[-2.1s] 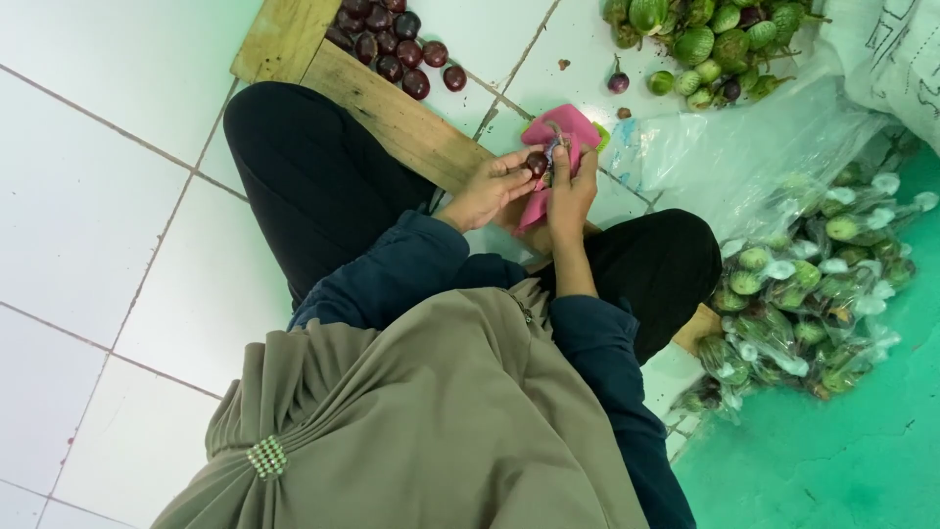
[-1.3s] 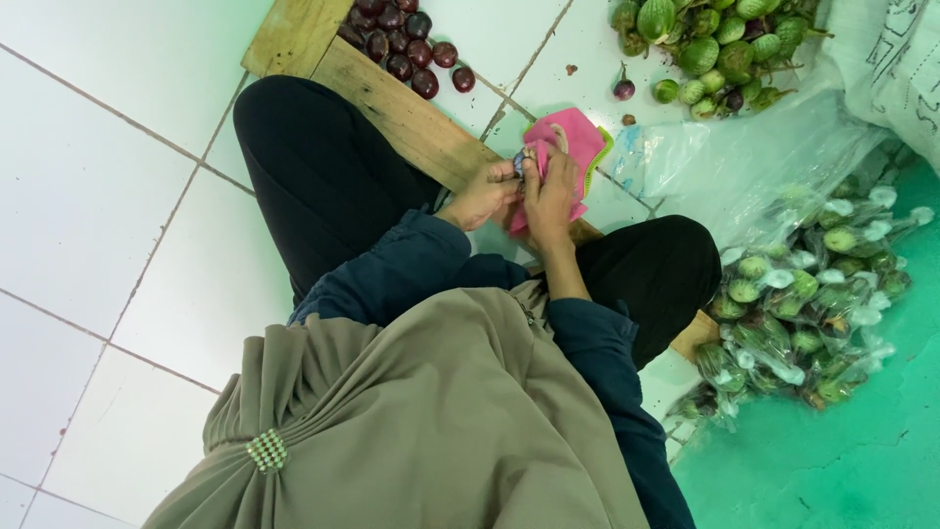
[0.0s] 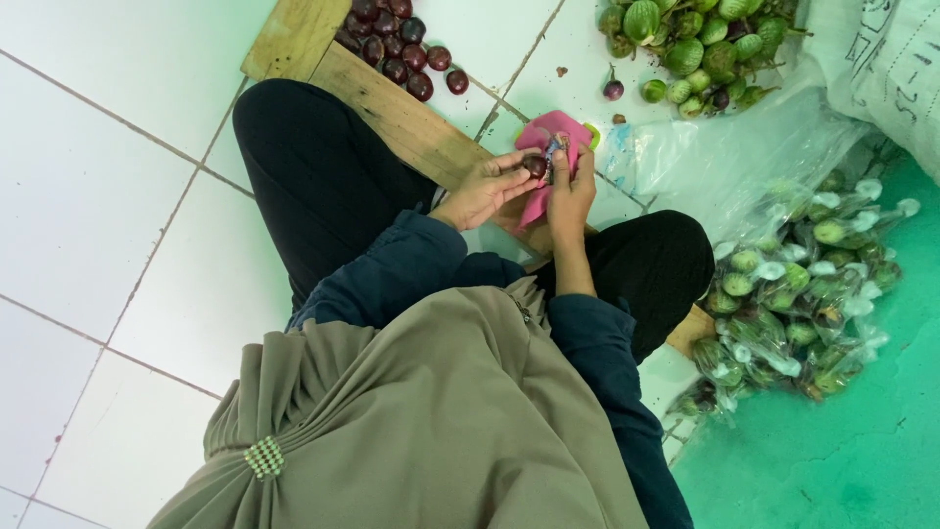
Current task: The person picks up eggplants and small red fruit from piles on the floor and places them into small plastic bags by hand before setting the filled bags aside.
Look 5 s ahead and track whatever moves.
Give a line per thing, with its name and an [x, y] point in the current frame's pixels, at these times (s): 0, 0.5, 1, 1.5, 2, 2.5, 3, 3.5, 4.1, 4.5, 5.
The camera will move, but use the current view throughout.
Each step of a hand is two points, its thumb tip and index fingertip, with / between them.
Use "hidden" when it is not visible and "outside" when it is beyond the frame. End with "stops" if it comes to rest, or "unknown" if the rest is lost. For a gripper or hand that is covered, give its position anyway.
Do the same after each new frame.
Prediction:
pink cloth with lime trim: [555, 144] [551, 148] [533, 149] [533, 149] [535, 149] [533, 154] [525, 164] [527, 160] [558, 185] [600, 190] [600, 190]
small dark red fruit: [535, 165] [536, 171] [540, 170] [545, 171] [540, 178] [533, 176] [531, 177] [540, 178] [551, 180] [631, 164] [679, 191]
left hand: [533, 174]/[539, 150] [540, 180]/[539, 153] [535, 173]/[542, 149] [538, 174]/[548, 161] [542, 189]/[550, 161] [542, 186]/[544, 157] [535, 183]/[544, 158] [522, 179]/[524, 166] [567, 194]/[572, 171] [676, 182]/[694, 158] [839, 171]/[866, 185]
right hand: [558, 151]/[564, 139] [549, 160]/[553, 149] [560, 150]/[558, 141] [568, 152]/[563, 144] [562, 151]/[561, 149] [550, 153]/[550, 154] [540, 154]/[542, 152] [518, 176]/[536, 173] [581, 170]/[586, 171] [674, 164]/[672, 150] [752, 191]/[751, 190]

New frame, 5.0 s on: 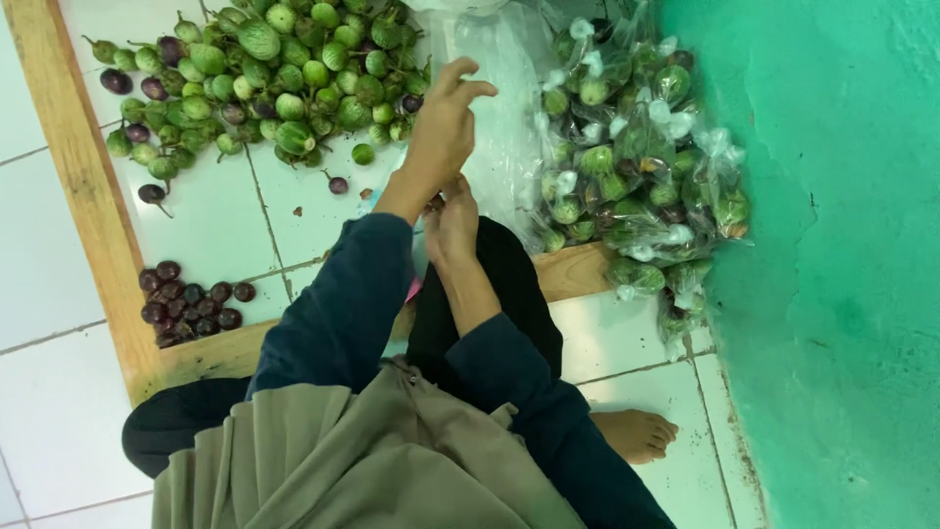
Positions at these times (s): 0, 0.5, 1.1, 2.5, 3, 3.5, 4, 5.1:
pink cloth with lime trim: [413, 288] [413, 288] [413, 288] [413, 288] [413, 288] [414, 246] [399, 247] [392, 255]
small dark red fruit: [436, 201] [422, 196] [405, 190] [336, 301] [287, 256] [240, 213] stops
small dark red fruit: [244, 291] [244, 291] [244, 291] [244, 291] [244, 291] [278, 295] [315, 298] [310, 319]
small clear plastic bag: hidden hidden [258, 134] [261, 307] [215, 283] [166, 257] stops
left hand: [465, 101]/[492, 89] [490, 118]/[501, 102] [254, 200]/[249, 187] [317, 282]/[338, 276] [150, 213]/[193, 179] [283, 290]/[259, 276] [327, 292]/[324, 277] [328, 306]/[321, 289]
right hand: [443, 173]/[440, 174] [440, 173]/[435, 169] [398, 181]/[393, 170] [287, 331]/[250, 331] [315, 290]/[304, 272] [331, 309]/[307, 289] [309, 297]/[304, 287] [313, 315]/[309, 314]

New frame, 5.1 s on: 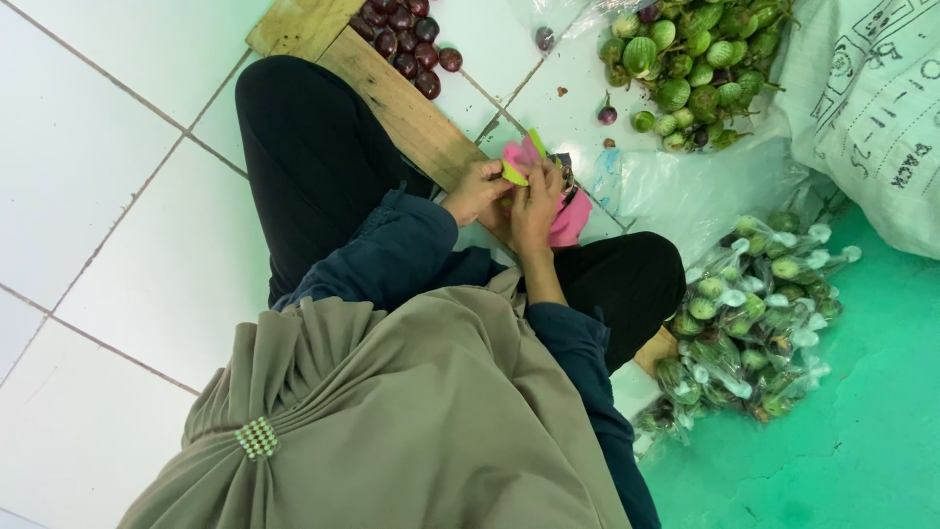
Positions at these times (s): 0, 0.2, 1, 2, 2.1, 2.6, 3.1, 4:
right hand: [518, 175]/[518, 171] [537, 170]/[533, 164] [540, 169]/[537, 161] [540, 168]/[538, 159] [527, 170]/[528, 164] [544, 163]/[540, 153] [537, 160]/[536, 154] [526, 166]/[526, 150]

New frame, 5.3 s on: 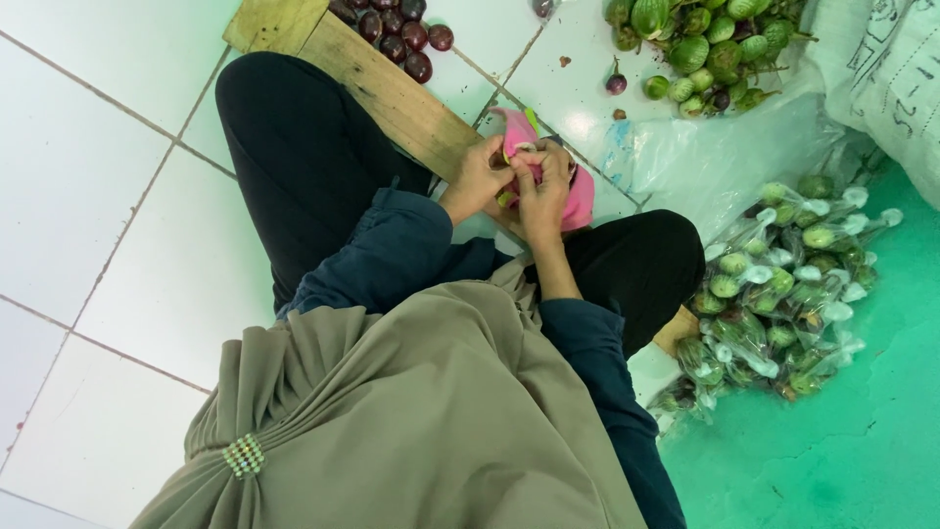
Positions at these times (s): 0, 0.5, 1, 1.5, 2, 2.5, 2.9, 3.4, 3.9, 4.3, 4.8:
pink cloth with lime trim: [549, 173] [550, 168] [556, 173] [553, 171] [564, 181] [539, 185] [539, 185] [539, 185] [539, 185] [539, 185] [532, 181]
small dark red fruit: [542, 6] [542, 6] [542, 6] [542, 6] [542, 6] [542, 6] [542, 6] [545, 13] [548, 21] [551, 28] [542, 4]
small dark red fruit: [501, 159] [525, 149] [516, 153] [508, 158] [524, 162] [576, 142] [648, 120] [689, 106] [741, 87] [660, 62] [555, 29]
small clear plastic bag: outside outside outside outside outside outside outside outside [616, 21] [573, 62] outside
left hand: [524, 168]/[521, 149] [521, 150]/[523, 133] [520, 153]/[522, 144] [527, 159]/[518, 111] [529, 169]/[529, 115] [565, 152]/[572, 93] [647, 54]/[681, 39] outside [689, 20]/[692, 24] [603, 112]/[626, 113] outside
right hand: [514, 159]/[522, 159] [570, 148]/[570, 148] [518, 160]/[519, 148] [527, 147]/[526, 136] [541, 148]/[534, 156] [598, 126]/[588, 121] [652, 107]/[640, 100] [657, 86]/[644, 75] [726, 97]/[741, 73] [646, 119]/[674, 82] [577, 155]/[584, 124]

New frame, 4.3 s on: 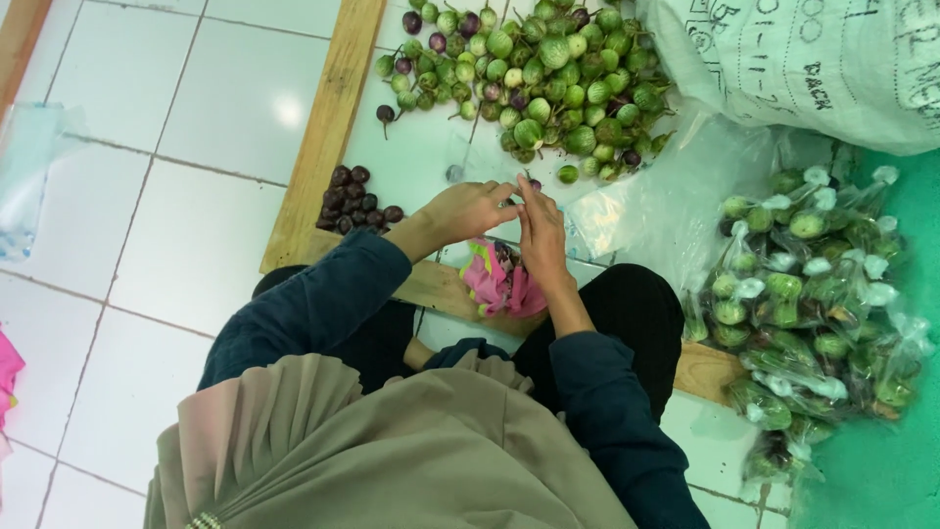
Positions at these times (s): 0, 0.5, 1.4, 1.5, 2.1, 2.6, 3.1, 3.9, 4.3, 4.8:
pink cloth with lime trim: [501, 281] [501, 280] [509, 274] [511, 275] [520, 284] [536, 285] [536, 290] [510, 269] [519, 263] [523, 248]
small dark red fruit: [455, 173] [430, 166] [413, 191] stops
small dark red fruit: [499, 177] [425, 178] hidden hidden [405, 176] stops
small clear plastic bag: [492, 184] [407, 161] [396, 154] stops
round green striped eggplant: hidden hidden hidden hidden hidden hidden hidden [468, 255] [489, 255] [479, 247]
left hand: [498, 213]/[511, 207] [365, 172]/[373, 169] unknown
right hand: [520, 206]/[520, 175] [479, 252]/[494, 226] [492, 244]/[491, 211] [483, 260]/[481, 219] [494, 252]/[479, 231] [493, 262]/[493, 251] [495, 287]/[500, 272] [468, 246]/[468, 241] [499, 229]/[497, 232] [530, 222]/[514, 229]

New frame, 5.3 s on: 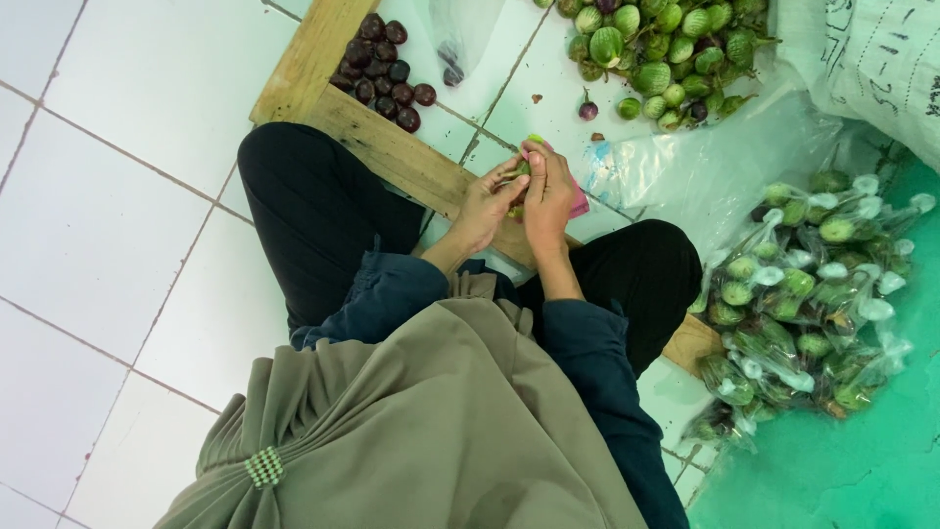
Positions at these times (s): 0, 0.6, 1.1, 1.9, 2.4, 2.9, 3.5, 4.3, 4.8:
pink cloth with lime trim: [558, 185] [552, 169] [552, 164] [545, 157] [545, 155] [552, 164] [555, 158] [544, 167] [537, 158]
round green striped eggplant: [520, 170] [516, 171] [511, 167] [520, 157] [521, 155] [527, 163] [516, 164] [509, 186] hidden
left hand: [533, 172]/[527, 156] [512, 158]/[515, 151] [508, 152]/[512, 156] [518, 148]/[527, 154] [523, 147]/[532, 153] [515, 151]/[527, 158] [535, 174]/[525, 147] [519, 195]/[514, 173] [508, 180]/[499, 165]
right hand: [540, 153]/[529, 139] [525, 160]/[523, 141] [519, 156]/[520, 137] [545, 155]/[540, 140] [542, 152]/[540, 139] [569, 151]/[574, 129] [585, 156]/[581, 130] [520, 164]/[517, 143] [497, 177]/[491, 155]

